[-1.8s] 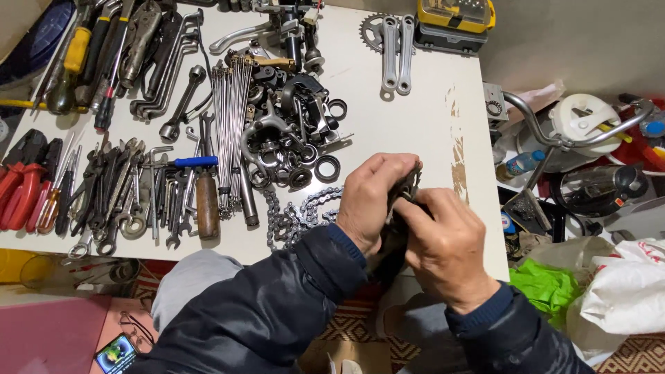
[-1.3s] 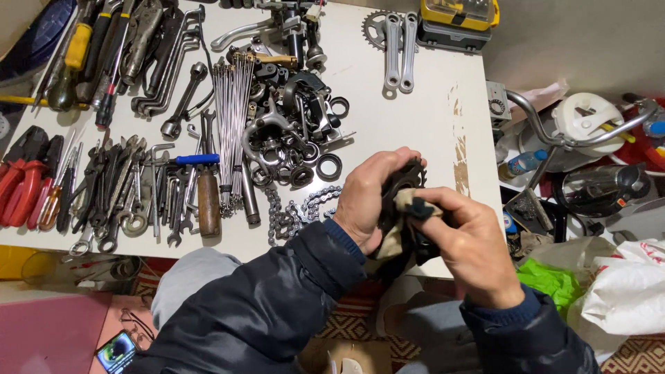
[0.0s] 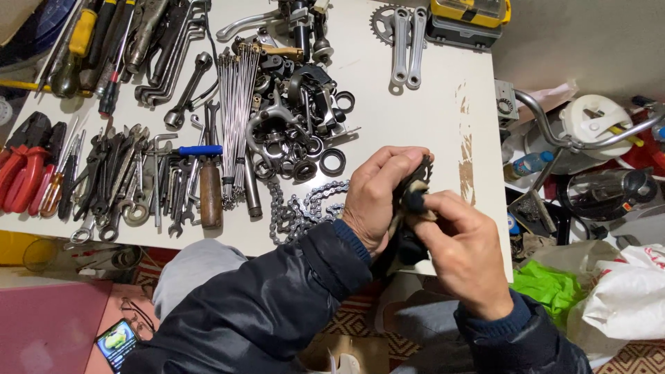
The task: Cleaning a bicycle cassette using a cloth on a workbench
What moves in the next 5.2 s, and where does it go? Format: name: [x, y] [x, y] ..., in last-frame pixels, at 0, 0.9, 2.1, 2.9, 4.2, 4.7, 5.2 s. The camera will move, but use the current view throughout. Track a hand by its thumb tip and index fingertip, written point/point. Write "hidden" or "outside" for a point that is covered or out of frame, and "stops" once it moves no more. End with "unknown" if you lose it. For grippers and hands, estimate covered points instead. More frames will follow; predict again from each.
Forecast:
dark metal bicycle cassette: [412, 187] [415, 179] [403, 184] [410, 184] [399, 181] [406, 183] [407, 188]
black and beige striped cloth: [412, 223] [415, 221] [399, 229] [401, 228] [438, 209] [397, 227] [408, 226]
left hand: [414, 155]/[424, 149] [419, 154]/[430, 154] [405, 153]/[414, 153] [415, 158]/[422, 160] [386, 135]/[404, 145] [407, 155]/[415, 155] [426, 163]/[434, 159]
right hand: [414, 221]/[405, 203] [421, 204]/[410, 195] [424, 212]/[400, 202] [423, 230]/[401, 204] [468, 188]/[481, 162] [418, 219]/[402, 189] [414, 220]/[409, 196]

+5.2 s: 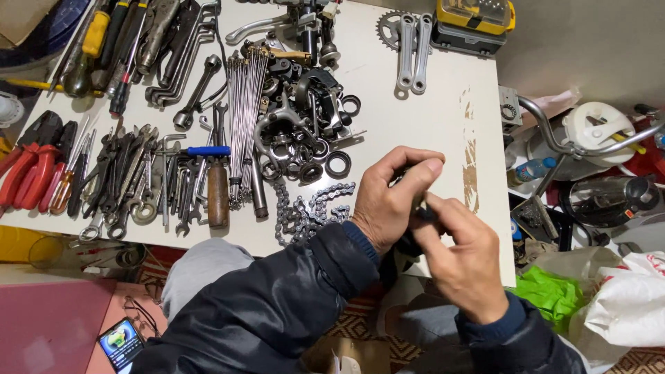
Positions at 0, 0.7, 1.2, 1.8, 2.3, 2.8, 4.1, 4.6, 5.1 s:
dark metal bicycle cassette: [414, 191] [407, 189] [406, 187] [408, 193] [415, 191] [409, 194] [382, 151] [391, 164] [387, 176]
black and beige striped cloth: [414, 229] [445, 215] [459, 207] [423, 224] [409, 232] [422, 224] [489, 188] [442, 177] [410, 194]
left hand: [433, 166]/[440, 163] [397, 144]/[412, 149] [390, 140]/[409, 149] [405, 148]/[423, 154] [420, 160]/[425, 163] [413, 154]/[422, 154] [379, 97]/[394, 111] [391, 117]/[402, 131] [392, 129]/[405, 145]
right hand: [420, 223]/[415, 199] [478, 189]/[478, 170] [507, 182]/[510, 166] [431, 203]/[431, 193] [431, 221]/[411, 206] [439, 208]/[436, 190] [548, 151]/[553, 165] [463, 167]/[456, 145] [416, 185]/[412, 171]

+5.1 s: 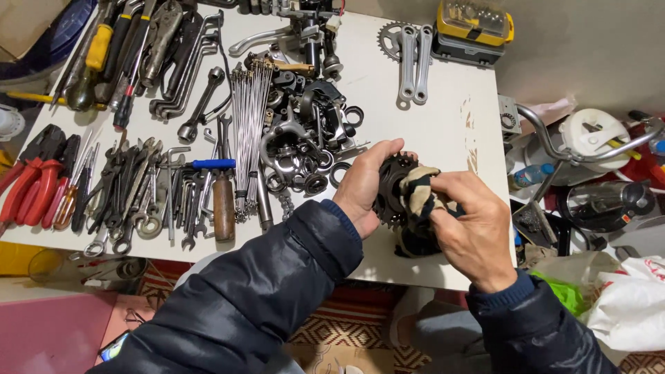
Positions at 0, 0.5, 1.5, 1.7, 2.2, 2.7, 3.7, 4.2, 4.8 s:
dark metal bicycle cassette: [395, 188] [399, 180] [401, 177] [420, 183] [404, 177] [417, 177] [409, 175] [407, 193] [405, 177]
black and beige striped cloth: [420, 207] [406, 211] [405, 249] [412, 251] [405, 246] [400, 237] [404, 226] [424, 216] [407, 237]
left hand: [399, 142]/[412, 157] [402, 142]/[414, 159] [430, 160]/[430, 158] [447, 175]/[449, 156] [435, 157]/[433, 156] [428, 151]/[434, 152] [406, 142]/[419, 151] [417, 157]/[433, 164] [397, 133]/[419, 138]
right hand: [425, 198]/[421, 185] [416, 220]/[404, 204] [413, 227]/[405, 221] [422, 232]/[407, 204] [415, 222]/[403, 213] [430, 225]/[418, 213] [420, 203]/[411, 190] [442, 176]/[435, 176] [427, 200]/[421, 201]

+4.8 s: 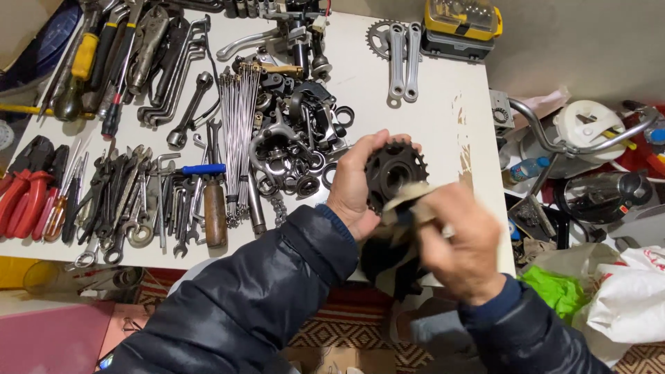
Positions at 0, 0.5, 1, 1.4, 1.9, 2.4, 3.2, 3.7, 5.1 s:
dark metal bicycle cassette: [396, 178] [390, 176] [399, 190] [404, 198] [407, 202] [403, 204] [409, 212] [401, 191] [398, 182]
black and beige striped cloth: [398, 239] [413, 230] [433, 232] [431, 241] [424, 246] [423, 240] [424, 248] [433, 230] [405, 238]
left hand: [385, 134]/[408, 138] [373, 131]/[404, 138] [386, 135]/[422, 149] [389, 141]/[424, 160] [394, 144]/[423, 174] [394, 153]/[417, 176] [413, 171]/[418, 183] [397, 142]/[426, 151] [388, 138]/[409, 147]
right hand: [416, 201]/[411, 202] [432, 196]/[432, 192] [462, 171]/[454, 165] [460, 162]/[452, 160] [451, 157]/[444, 160] [440, 166]/[432, 170] [454, 164]/[442, 164] [460, 184]/[459, 188] [414, 220]/[405, 206]

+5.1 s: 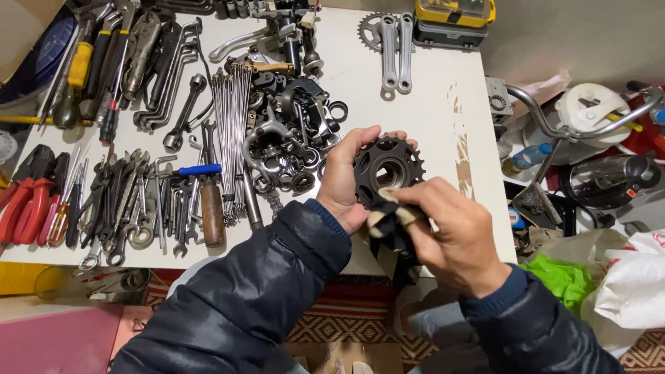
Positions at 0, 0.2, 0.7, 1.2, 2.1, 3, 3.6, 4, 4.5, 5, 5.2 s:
dark metal bicycle cassette: [388, 173] [387, 174] [384, 171] [391, 174] [420, 154] [407, 158] [403, 173] [413, 179] [419, 183] [415, 176] [422, 187]
black and beige striped cloth: [395, 229] [409, 220] [405, 215] [403, 229] [410, 215] [437, 198] [427, 209] [450, 195] [441, 216] [438, 203] [445, 209]
left hand: [376, 130]/[397, 138] [373, 130]/[395, 138] [373, 131]/[394, 131] [376, 132]/[401, 128] [414, 148]/[398, 151] [423, 171]/[416, 154] [427, 194]/[412, 184] [432, 179]/[413, 173] [444, 185]/[424, 178] [443, 193]/[425, 182] [443, 206]/[427, 197]
right hand: [403, 210]/[393, 196] [431, 190]/[420, 180] [417, 192]/[406, 183] [414, 209]/[401, 201] [439, 181]/[440, 164] [489, 158]/[489, 145] [435, 186]/[436, 162] [469, 163]/[478, 150] [464, 155]/[471, 154] [452, 154]/[440, 163] [456, 158]/[447, 174]

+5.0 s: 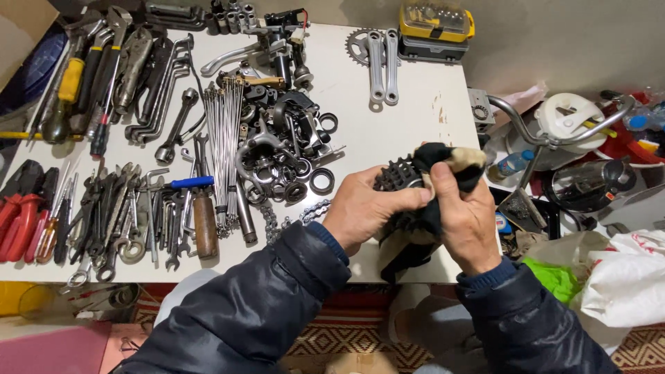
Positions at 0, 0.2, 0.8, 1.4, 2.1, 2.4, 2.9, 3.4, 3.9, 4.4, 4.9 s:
dark metal bicycle cassette: [403, 183] [410, 193] [400, 195] [409, 204] [403, 190] [396, 193] [412, 196] [408, 196] [429, 212] [421, 201] [417, 212]
black and beige striped cloth: [426, 208] [433, 214] [426, 217] [444, 209] [439, 210] [425, 219] [437, 227] [430, 229] [452, 214] [448, 220] [458, 198]
left hand: [430, 198]/[413, 188] [431, 211]/[415, 202] [423, 215]/[409, 205] [430, 221]/[415, 213] [426, 202]/[408, 196] [424, 194]/[406, 189] [432, 206]/[413, 199] [431, 198]/[414, 194] [439, 222]/[422, 215] [437, 215]/[421, 200] [437, 227]/[411, 215]
right hand: [437, 161]/[427, 169] [441, 164]/[434, 180] [415, 194]/[422, 179] [445, 168]/[452, 165] [450, 168]/[460, 158] [432, 186]/[433, 168] [449, 160]/[462, 158] [433, 175]/[428, 173] [452, 166]/[445, 173] [448, 175]/[446, 170] [467, 158]/[455, 151]

